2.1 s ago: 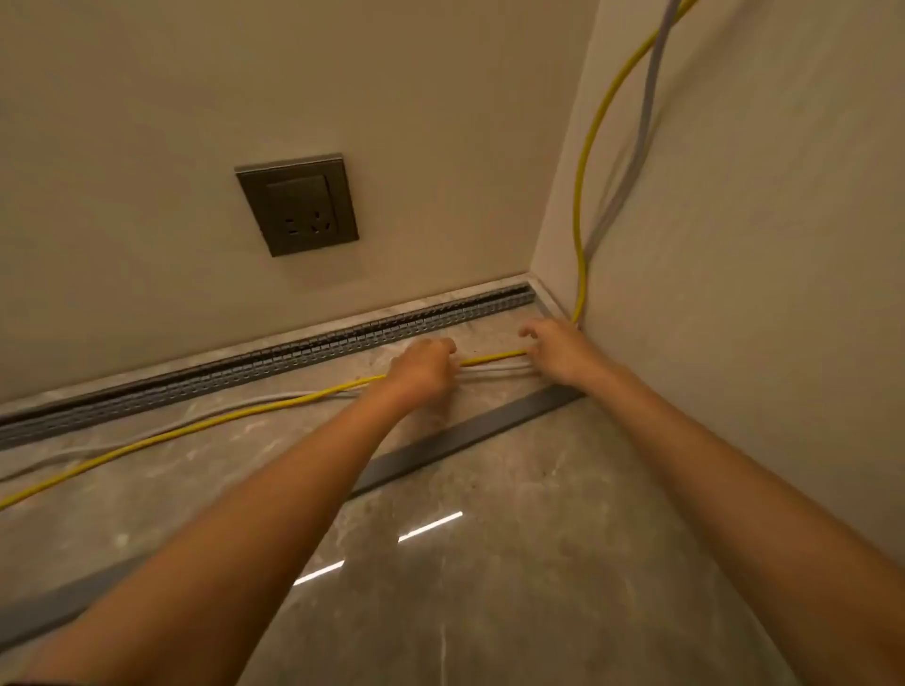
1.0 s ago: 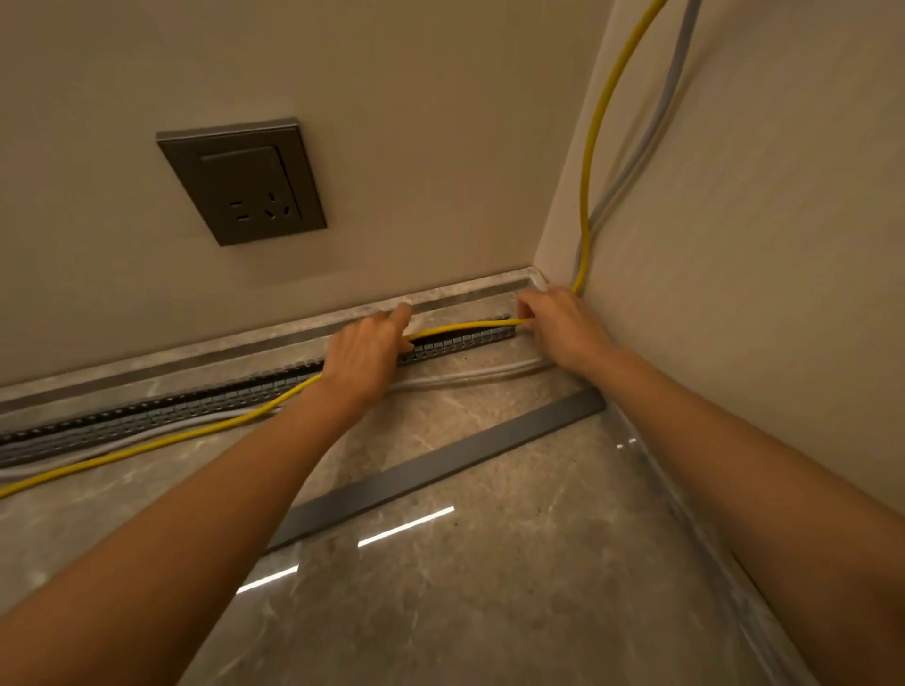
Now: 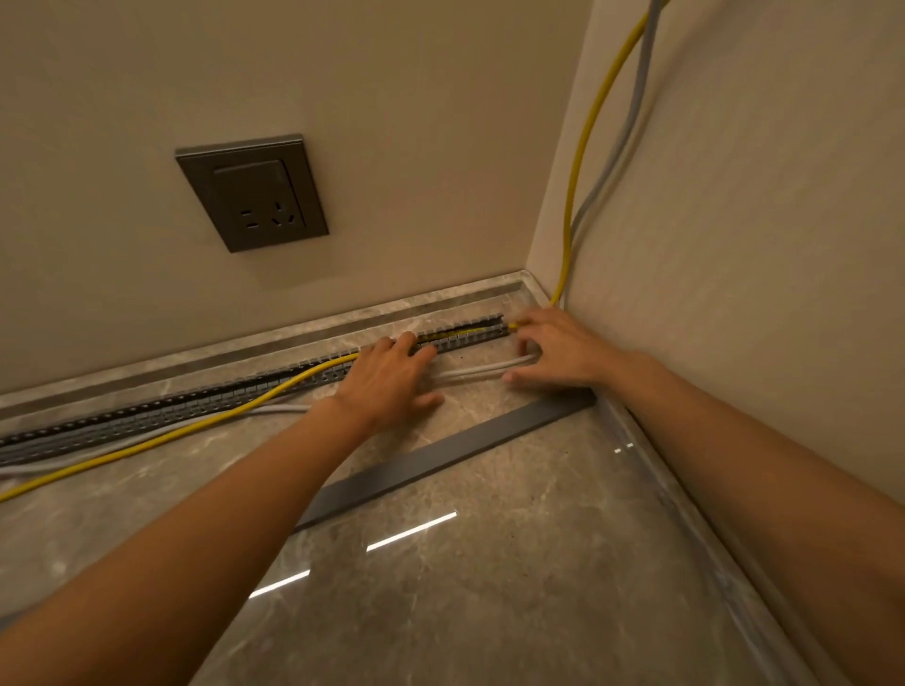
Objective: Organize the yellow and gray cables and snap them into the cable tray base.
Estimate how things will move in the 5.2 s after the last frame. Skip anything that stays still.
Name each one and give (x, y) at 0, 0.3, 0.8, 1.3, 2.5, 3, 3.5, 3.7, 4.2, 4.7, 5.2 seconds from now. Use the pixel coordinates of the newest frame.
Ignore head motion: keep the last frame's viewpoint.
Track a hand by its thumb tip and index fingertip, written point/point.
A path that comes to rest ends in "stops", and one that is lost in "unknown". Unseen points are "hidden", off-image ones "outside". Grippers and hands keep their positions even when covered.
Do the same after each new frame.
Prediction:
yellow cable: (455, 335) (455, 335) (455, 335) (455, 335) (343, 358) (341, 361) (328, 349) (209, 383) (177, 401) (252, 372) (265, 373)
gray cable: (467, 372) (472, 358) (464, 329) (469, 318) (335, 367) (350, 364) (340, 351) (329, 359) (341, 352) (358, 359) (369, 361)
slotted gray cable tray base: (247, 395) (247, 395) (247, 395) (247, 395) (201, 401) (131, 420) (131, 420) (131, 420) (131, 420) (145, 417) (163, 414)
left hand: (441, 389)/(433, 345) (419, 370)/(427, 351) (413, 358)/(430, 334) (423, 355)/(440, 315) (411, 362)/(427, 342) (319, 381)/(312, 356) (288, 354)/(311, 339) (290, 367)/(304, 364) (310, 354)/(312, 355) (339, 360)/(345, 352) (347, 355)/(352, 352)
right hand: (502, 377)/(517, 357) (531, 347)/(532, 341) (522, 307)/(512, 302) (496, 312)/(505, 317) (518, 320)/(505, 321) (400, 345)/(393, 337) (392, 337)/(385, 337) (392, 340)/(387, 339) (402, 336)/(397, 344) (402, 355)/(398, 341) (404, 355)/(399, 346)

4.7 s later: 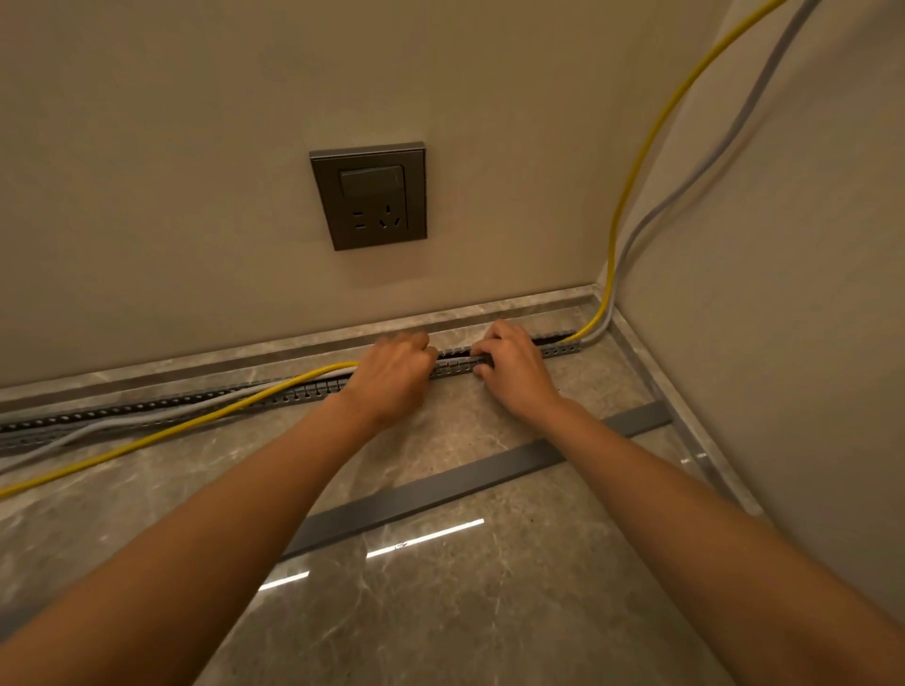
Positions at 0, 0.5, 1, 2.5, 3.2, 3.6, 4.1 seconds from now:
yellow cable: (339, 366) (351, 368) (359, 369) (357, 365) (321, 374) (308, 366) (321, 373)
gray cable: (452, 362) (460, 365) (361, 377) (496, 354) (337, 377) (307, 379) (332, 378)
slotted gray cable tray base: (240, 402) (256, 400) (275, 399) (300, 392) (160, 415) (147, 416) (156, 417)
left hand: (422, 361)/(424, 353) (430, 356)/(430, 354) (438, 353)/(439, 349) (444, 367)/(452, 357) (267, 384)/(272, 377) (255, 368)/(261, 371) (282, 400)/(284, 395)
right hand: (478, 360)/(472, 346) (480, 360)/(474, 351) (524, 336)/(502, 329) (563, 344)/(543, 312) (365, 376)/(348, 356) (357, 370)/(349, 360) (358, 370)/(353, 363)

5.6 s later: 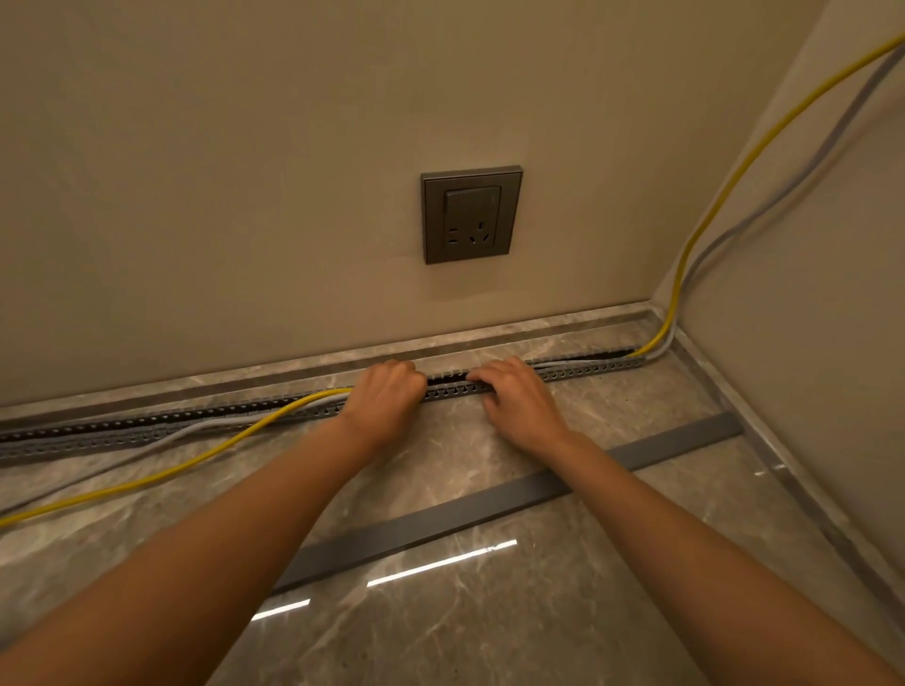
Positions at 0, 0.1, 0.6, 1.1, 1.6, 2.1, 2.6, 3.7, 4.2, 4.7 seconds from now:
yellow cable: (337, 392) (338, 391) (342, 392) (356, 396) (308, 397) (305, 386) (319, 392) (147, 424) stops
gray cable: (325, 402) (329, 401) (342, 400) (390, 392) (309, 404) (305, 395) (316, 401) (205, 410) (223, 413) (396, 393)
slotted gray cable tray base: (269, 417) (273, 418) (290, 414) (235, 423) (277, 418) (273, 412) (296, 411) (315, 410) (242, 422) (254, 421)
left hand: (409, 385)/(411, 378) (413, 382)/(416, 375) (432, 380)/(428, 377) (320, 411)/(331, 390) (254, 412)/(267, 394) (267, 390)/(265, 384) (270, 411)/(285, 407) (281, 438)/(284, 429) (320, 399)/(333, 392) (352, 402)/(357, 381)
right hand: (486, 391)/(469, 370) (489, 388)/(471, 367) (491, 377)/(469, 366) (437, 397)/(423, 389) (363, 407)/(342, 393) (358, 387)/(349, 382) (359, 400)/(350, 398) (353, 405)/(348, 387) (424, 401)/(411, 384) (438, 400)/(427, 368)

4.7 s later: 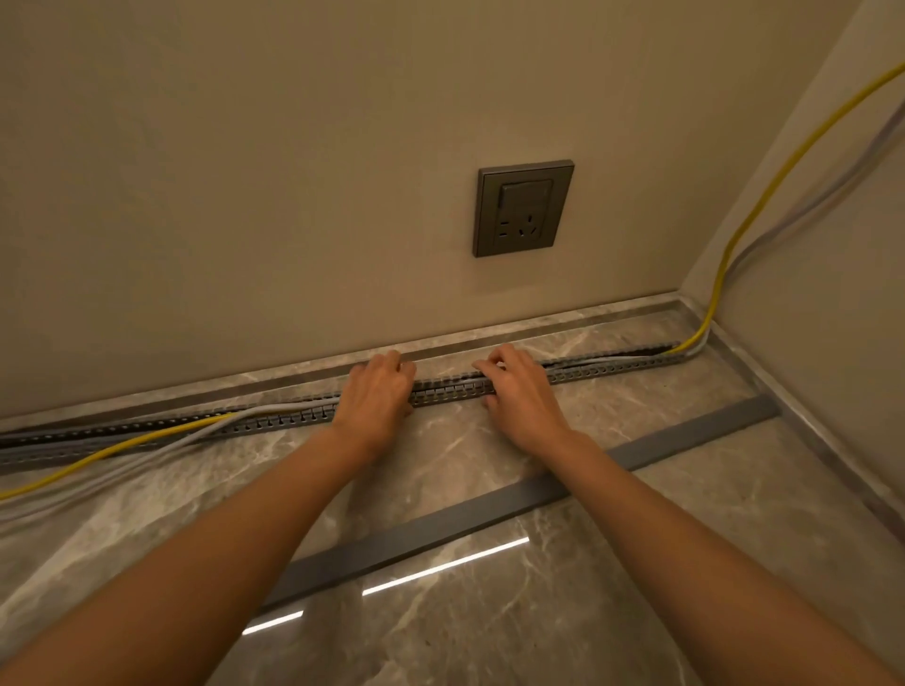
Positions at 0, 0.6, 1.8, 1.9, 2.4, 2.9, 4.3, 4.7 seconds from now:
yellow cable: (212, 420) (216, 419) (34, 481) (214, 421) (221, 427) (97, 451) outside (67, 453)
gray cable: (445, 385) (440, 388) (218, 415) (214, 413) (240, 419) (245, 419) (173, 433) (67, 463)
slotted gray cable tray base: (311, 414) (307, 414) (226, 430) (213, 432) (225, 436) (233, 434) (205, 442) (225, 439)
left hand: (405, 394)/(406, 374) (400, 399)/(397, 383) (139, 451)/(172, 433) (137, 449)/(152, 445) (182, 436)/(165, 444) (191, 477)/(180, 458) (67, 479)/(96, 458) outside
right hand: (487, 390)/(473, 359) (486, 380)/(474, 375) (255, 406)/(260, 406) (255, 405)/(260, 408) (280, 413)/(277, 410) (281, 421)/(277, 412) (248, 434)/(233, 422) (117, 439)/(120, 430)

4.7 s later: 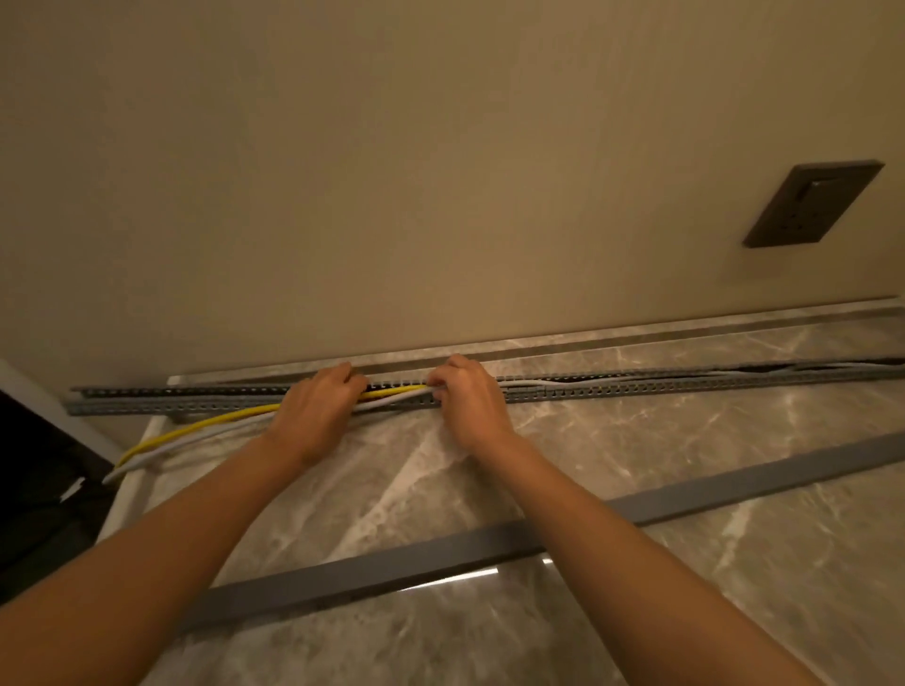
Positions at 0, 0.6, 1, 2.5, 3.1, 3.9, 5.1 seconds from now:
yellow cable: (396, 390) (258, 406) (246, 406) (397, 407) (396, 406) (359, 410) (347, 414)
gray cable: (396, 399) (400, 403) (400, 400) (258, 405) (263, 410) (290, 413) (271, 413)
slotted gray cable tray base: (523, 392) (523, 400) (521, 399) (463, 410) (455, 411) (407, 416) (369, 423)
left hand: (312, 439)/(334, 417) (359, 394)/(373, 388) (361, 404)/(381, 386) (217, 411)/(218, 411) (214, 411)/(220, 415) (72, 400)/(38, 375) (41, 425)/(56, 431)
right hand: (441, 383)/(431, 377) (438, 395)/(437, 390) (434, 390)/(444, 395) (295, 394)/(296, 393) (306, 468)/(298, 456) (187, 419)/(178, 386) (155, 416)/(170, 404)

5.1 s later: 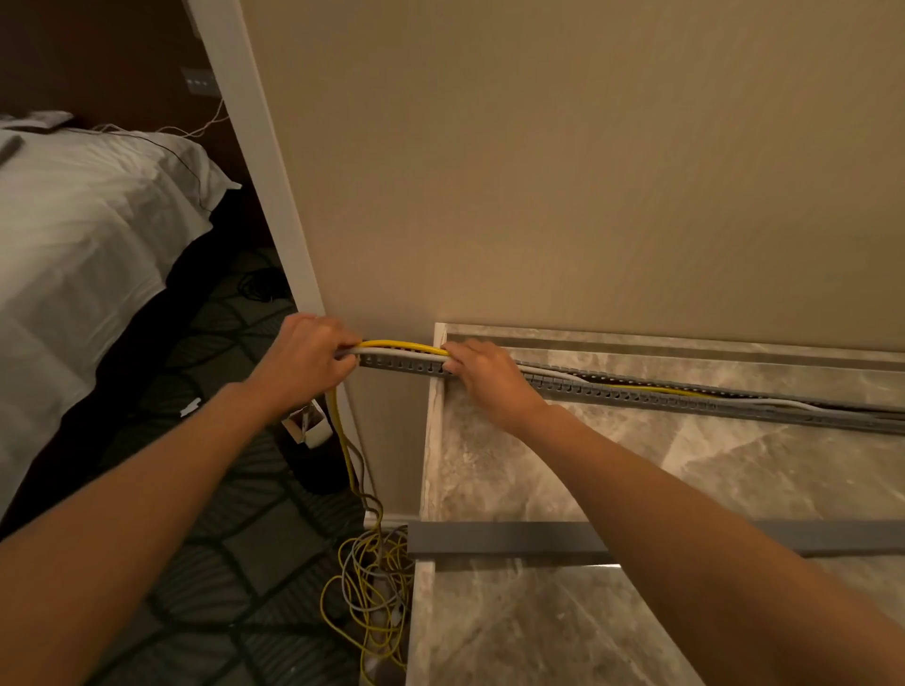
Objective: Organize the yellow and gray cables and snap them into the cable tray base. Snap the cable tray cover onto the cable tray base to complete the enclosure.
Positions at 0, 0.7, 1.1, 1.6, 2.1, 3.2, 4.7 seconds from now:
yellow cable: (643, 388) (650, 387) (653, 387) (666, 388) (651, 388) (605, 383) outside
gray cable: (552, 373) (550, 373) (558, 373) (569, 376) (498, 367) (739, 402) outside
slotted gray cable tray base: (672, 400) (678, 400) (681, 400) (687, 401) (723, 406) (738, 409) outside
flat gray cable tray cover: (771, 537) (771, 537) (771, 537) (771, 537) (771, 537) (771, 537) outside
left hand: (356, 347)/(357, 354) (359, 347)/(379, 345) (359, 345)/(369, 349) (419, 359)/(406, 349) (460, 358)/(464, 351) (706, 401)/(716, 387) outside
right hand: (447, 357)/(445, 348) (458, 360)/(448, 351) (456, 355)/(462, 356) (473, 353)/(469, 357) (530, 409)/(523, 390) (786, 412)/(767, 395) outside

